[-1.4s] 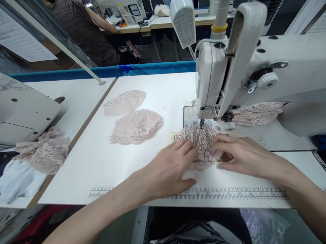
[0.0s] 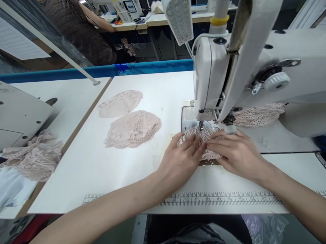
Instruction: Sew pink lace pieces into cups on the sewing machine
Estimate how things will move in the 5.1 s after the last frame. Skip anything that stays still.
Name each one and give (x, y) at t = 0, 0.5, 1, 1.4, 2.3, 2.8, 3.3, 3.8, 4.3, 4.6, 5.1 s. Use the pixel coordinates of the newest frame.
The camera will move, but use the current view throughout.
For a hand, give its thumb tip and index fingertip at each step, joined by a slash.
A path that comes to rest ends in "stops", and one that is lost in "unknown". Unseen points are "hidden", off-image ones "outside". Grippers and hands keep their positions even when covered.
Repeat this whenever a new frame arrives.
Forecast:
pink lace cup piece: (203, 140) (203, 139) (200, 135) (201, 130) (199, 133) (196, 127) (196, 129) (195, 124) (191, 120) (190, 120) (189, 118)
left hand: (200, 153)/(206, 144) (197, 150)/(205, 141) (197, 141)/(203, 133) (198, 136)/(203, 137) (196, 151)/(205, 144) (197, 142)/(204, 135) (199, 153)/(204, 142) (200, 149)/(203, 137) (200, 148)/(202, 134) (201, 147)/(203, 133) (198, 142)/(199, 129)
right hand: (219, 149)/(209, 151) (217, 146)/(207, 147) (215, 137)/(206, 138) (211, 136)/(206, 135) (211, 143)/(206, 143) (211, 134)/(205, 132) (211, 144)/(205, 139) (210, 142)/(205, 135) (210, 140)/(206, 131) stops

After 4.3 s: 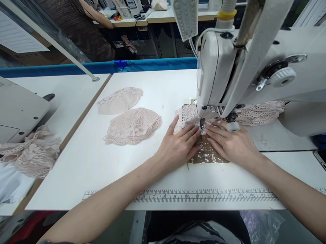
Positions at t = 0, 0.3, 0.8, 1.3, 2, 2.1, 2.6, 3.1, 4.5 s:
pink lace cup piece: (193, 118) (191, 117) (191, 115) (195, 147) (205, 150) (205, 150) (206, 150) (206, 148) (209, 137)
left hand: (201, 145)/(203, 132) (202, 145)/(203, 131) (199, 139)/(199, 126) (193, 137)/(196, 134) (199, 143)/(205, 134) (200, 144)/(205, 134) (201, 143)/(206, 134) (203, 149)/(206, 138) (197, 144)/(204, 136)
right hand: (210, 138)/(206, 129) (210, 136)/(206, 127) (210, 135)/(207, 128) (211, 145)/(199, 141) (211, 137)/(209, 125) (210, 136)/(209, 125) (210, 136)/(209, 127) (212, 138)/(208, 129) (220, 141)/(207, 143)

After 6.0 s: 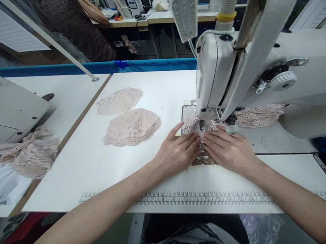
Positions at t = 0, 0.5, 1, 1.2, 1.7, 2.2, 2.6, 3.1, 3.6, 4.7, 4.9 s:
pink lace cup piece: (203, 131) (200, 127) (195, 120) (194, 119) (193, 117) (185, 142) (190, 154) (188, 155) (189, 157) (188, 167) (188, 167)
left hand: (200, 150)/(203, 141) (200, 147)/(201, 137) (199, 142)/(200, 130) (199, 140)/(200, 127) (196, 135)/(196, 123) (197, 151)/(205, 146) (192, 141)/(188, 143) (203, 152)/(200, 143) (193, 145)/(199, 145) (187, 153)/(190, 160) (189, 152)/(189, 161)
right hand: (207, 145)/(204, 138) (207, 143)/(205, 136) (208, 140)/(205, 132) (207, 139)/(204, 131) (212, 137)/(208, 128) (216, 135)/(211, 132) (204, 150)/(202, 141) (201, 154)/(202, 155) (205, 146)/(207, 141) (209, 154)/(206, 155) (208, 154)/(205, 155)

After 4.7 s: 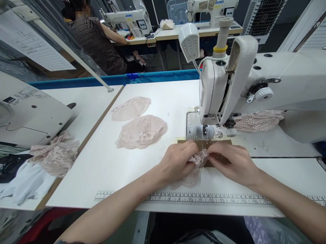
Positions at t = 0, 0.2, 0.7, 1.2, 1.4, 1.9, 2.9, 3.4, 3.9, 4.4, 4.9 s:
pink lace cup piece: (193, 167) (193, 167) (195, 170) (196, 176) (197, 173) (204, 171) (201, 161) (200, 161) (201, 159) (204, 146) (203, 144)
left hand: (192, 155)/(194, 160) (193, 154)/(194, 161) (197, 156)/(209, 150) (202, 160)/(203, 163) (201, 156)/(202, 147) (199, 160)/(208, 153) (200, 146)/(207, 140) (202, 145)/(207, 138) (201, 144)/(208, 138) (208, 162)/(205, 153) (189, 146)/(197, 152)
right hand: (212, 156)/(209, 156) (211, 156)/(208, 156) (215, 161)/(212, 166) (212, 158)/(212, 162) (213, 149)/(210, 153) (211, 144)/(211, 148) (215, 143)/(210, 139) (214, 142)/(211, 137) (215, 142)/(211, 137) (217, 145)/(209, 142) (213, 151)/(209, 148)

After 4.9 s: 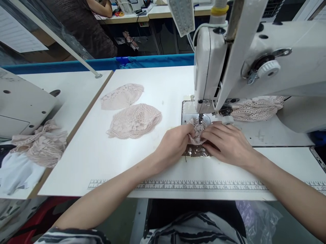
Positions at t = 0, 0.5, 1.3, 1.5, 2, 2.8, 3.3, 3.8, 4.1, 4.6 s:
pink lace cup piece: (198, 134) (198, 127) (198, 134) (197, 134) (195, 131) (188, 126) (188, 121) (189, 120) (187, 117) (188, 115)
left hand: (183, 136)/(192, 142) (199, 131)/(201, 126) (195, 143)/(202, 138) (194, 142)/(202, 137) (194, 139)/(202, 134) (194, 138)/(203, 132) (193, 137)/(201, 133) (195, 138)/(202, 131) (195, 135)/(202, 129) (195, 132)/(201, 126)
right hand: (208, 141)/(203, 138) (212, 125)/(209, 127) (212, 139)/(206, 140) (213, 139)/(206, 140) (212, 138)/(206, 139) (210, 136)/(205, 134) (205, 138)/(204, 132) (205, 136)/(204, 131) (205, 134)/(203, 127) (204, 133)/(203, 124)

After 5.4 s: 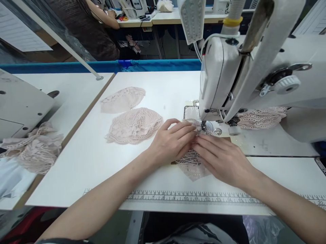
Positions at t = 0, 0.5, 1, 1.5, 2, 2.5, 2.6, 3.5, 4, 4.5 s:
pink lace cup piece: (193, 157) (214, 135) (213, 138) (214, 137) (215, 133) (215, 132) (214, 132) (214, 131) stops
left hand: (191, 139)/(197, 135) (195, 140)/(205, 135) (194, 142)/(205, 137) (194, 142)/(204, 137) (200, 138)/(205, 135) (201, 149)/(204, 141) (201, 149)/(204, 142) (200, 146)/(204, 140) (199, 143)/(202, 138) (198, 142)/(203, 137)
right hand: (204, 152)/(199, 146) (211, 147)/(203, 145) (217, 141)/(207, 129) (216, 141)/(208, 128) (216, 144)/(208, 136) (213, 147)/(210, 148) (213, 147)/(210, 148) (214, 141)/(208, 142) (215, 141)/(206, 140) (210, 145)/(206, 140)

